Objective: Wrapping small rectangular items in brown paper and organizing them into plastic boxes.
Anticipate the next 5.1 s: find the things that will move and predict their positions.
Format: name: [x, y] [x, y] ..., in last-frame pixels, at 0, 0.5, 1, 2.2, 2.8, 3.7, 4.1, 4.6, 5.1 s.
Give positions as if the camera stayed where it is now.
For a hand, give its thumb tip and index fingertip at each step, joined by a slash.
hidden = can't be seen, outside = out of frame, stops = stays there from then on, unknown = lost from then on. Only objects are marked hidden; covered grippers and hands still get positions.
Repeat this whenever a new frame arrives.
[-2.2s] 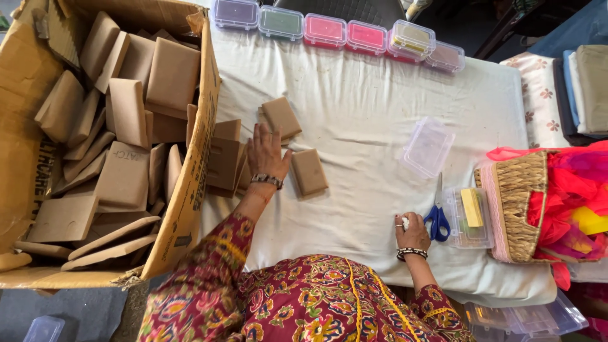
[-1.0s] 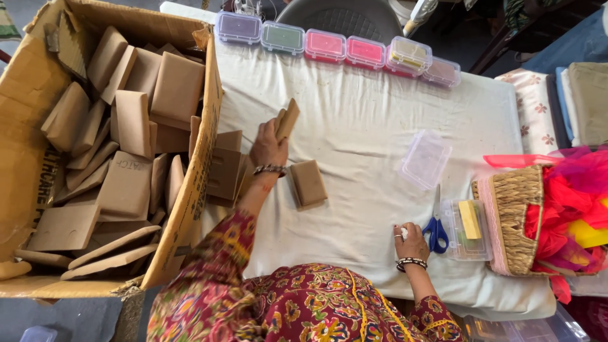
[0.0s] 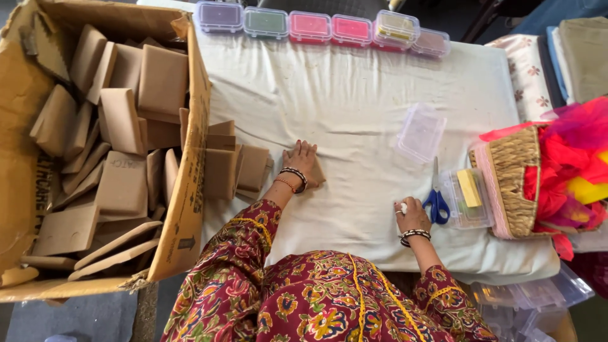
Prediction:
brown paper-wrapped packet: [310, 172] [301, 182] [300, 197] [253, 206] [310, 196] [335, 190] [331, 198] stops
small white cloth: [403, 207] [402, 209] [404, 207] [396, 218] [394, 221] [335, 188] [340, 182] [340, 183] [330, 190]
left hand: [315, 189]/[315, 147] [308, 190]/[291, 159] [292, 208]/[287, 197] [253, 227]/[237, 194] [302, 215]/[294, 182] [321, 196]/[321, 189] [318, 191]/[319, 190] [315, 188]/[320, 190] [308, 180]/[317, 189]
right hand: [395, 204]/[403, 203] [395, 205]/[403, 204] [396, 203]/[404, 203] [390, 222]/[398, 209] [389, 224]/[395, 215] [339, 200]/[334, 189] [340, 194]/[337, 180] [342, 192]/[338, 178] [333, 187]/[331, 173]

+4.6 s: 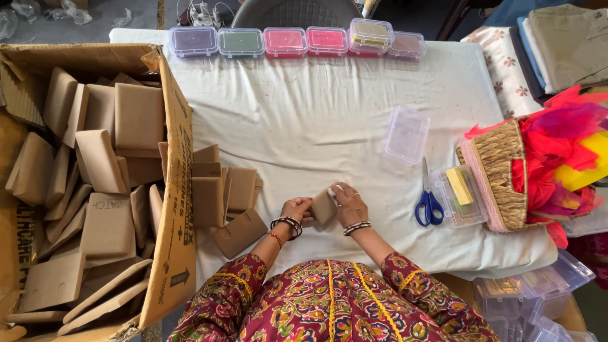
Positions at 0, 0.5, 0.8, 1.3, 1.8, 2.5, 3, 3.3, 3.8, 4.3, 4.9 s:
brown paper-wrapped packet: [327, 205] [322, 207] [329, 204] [325, 207] [324, 207] [327, 188] [328, 190] [331, 189] [327, 192] stops
small white cloth: [333, 192] [323, 200] [318, 205] [323, 200] [341, 186] [358, 185] [340, 177] [327, 190] [333, 182] [342, 177] [336, 182]
left hand: [309, 198]/[314, 200] [301, 192]/[311, 199] [304, 193]/[314, 200] [310, 201]/[315, 199] [311, 202]/[312, 198] [315, 191]/[314, 181] [314, 189]/[315, 182] [313, 186]/[316, 182] [310, 184]/[316, 183] [315, 190]/[316, 183] [315, 189]/[316, 183]
right hand: [336, 201]/[330, 187] [326, 197]/[323, 183] [325, 218]/[320, 199] [332, 213]/[326, 194] [341, 203]/[333, 186] [355, 194]/[352, 183] [342, 189]/[337, 171] [334, 204]/[325, 188] [338, 195]/[332, 180] [346, 190]/[338, 174] [342, 195]/[335, 181]

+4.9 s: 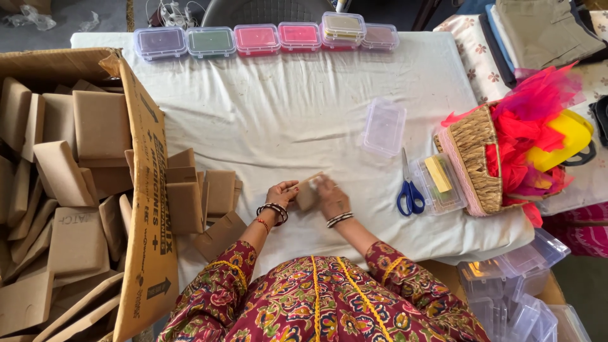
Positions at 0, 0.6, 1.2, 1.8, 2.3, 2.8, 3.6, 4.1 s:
small white cloth: [316, 181] [310, 191] [305, 195] [334, 189] [336, 183] [322, 172] [307, 179] [306, 188]
left hand: [297, 188]/[298, 183] [297, 189]/[298, 183] [297, 188]/[298, 182] [298, 191]/[300, 189] [311, 197]/[306, 191] [296, 189]/[299, 190] [293, 194]/[292, 189] [284, 183]/[289, 184]
right hand: [324, 193]/[316, 179] [322, 200]/[311, 186] [316, 207]/[302, 195] [339, 202]/[332, 185] [332, 191]/[330, 175] [329, 181]/[318, 167] [316, 188]/[308, 181] [315, 192]/[304, 187]

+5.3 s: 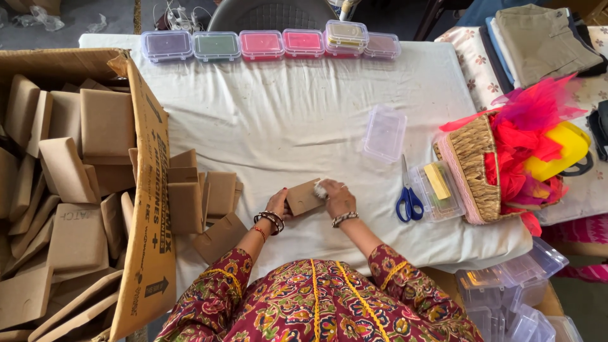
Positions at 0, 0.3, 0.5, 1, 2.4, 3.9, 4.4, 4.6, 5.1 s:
small white cloth: [320, 190] [298, 190] [305, 185] [302, 195] [309, 188] [314, 179] [316, 195] [307, 190] [313, 180]
right hand: [329, 195]/[317, 185] [304, 204]/[293, 192] [306, 194]/[299, 183] [309, 206]/[296, 194] [315, 197]/[306, 186] [317, 190]/[308, 177] [326, 203]/[312, 191] [317, 197]/[306, 184] [316, 191]/[306, 180]

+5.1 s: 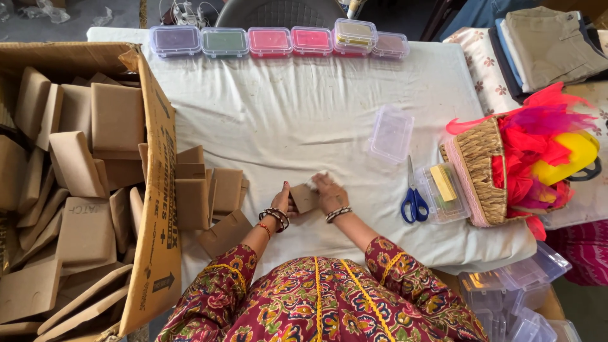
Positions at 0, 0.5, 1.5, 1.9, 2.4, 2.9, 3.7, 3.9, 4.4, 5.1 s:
small white cloth: [320, 179] [320, 184] [325, 191] [308, 188] [318, 200] [320, 193] [308, 190] [322, 181] [331, 188] [326, 191]
left hand: [286, 181]/[296, 192] [291, 183]/[298, 188] [290, 184]/[297, 188] [289, 185]/[297, 188] [290, 185]/[298, 188] [291, 188]/[297, 190] [304, 203]/[303, 195] [305, 201]/[303, 198] [300, 193]/[303, 198] [296, 190]/[301, 194]
right hand: [322, 190]/[312, 179] [325, 195]/[318, 181] [333, 202]/[320, 188] [305, 199]/[299, 186] [322, 215]/[311, 199] [330, 203]/[320, 187] [308, 208]/[298, 193] [323, 194]/[315, 181] [337, 201]/[325, 186] [330, 199]/[322, 186]

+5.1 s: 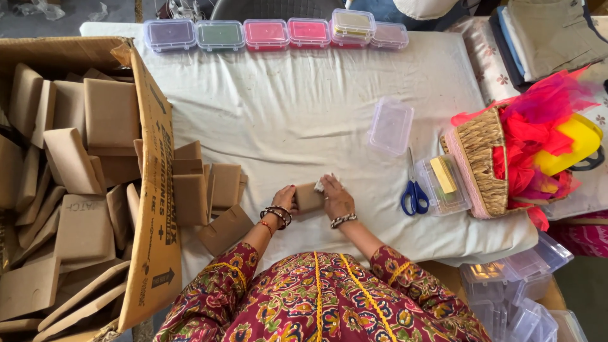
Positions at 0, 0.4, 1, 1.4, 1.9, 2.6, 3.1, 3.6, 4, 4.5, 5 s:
small white cloth: [323, 184] [327, 190] [311, 185] [307, 194] [301, 188] [306, 189] [302, 190] [300, 190] [324, 189] [309, 180] [316, 193]
right hand: [327, 193]/[319, 180] [336, 200]/[324, 187] [320, 195]/[307, 178] [312, 207]/[300, 195] [306, 202]/[296, 189] [311, 205]/[298, 190] [309, 206]/[294, 194] [300, 202]/[295, 187] [332, 199]/[318, 186] [314, 188]/[303, 172] [318, 211]/[301, 195]

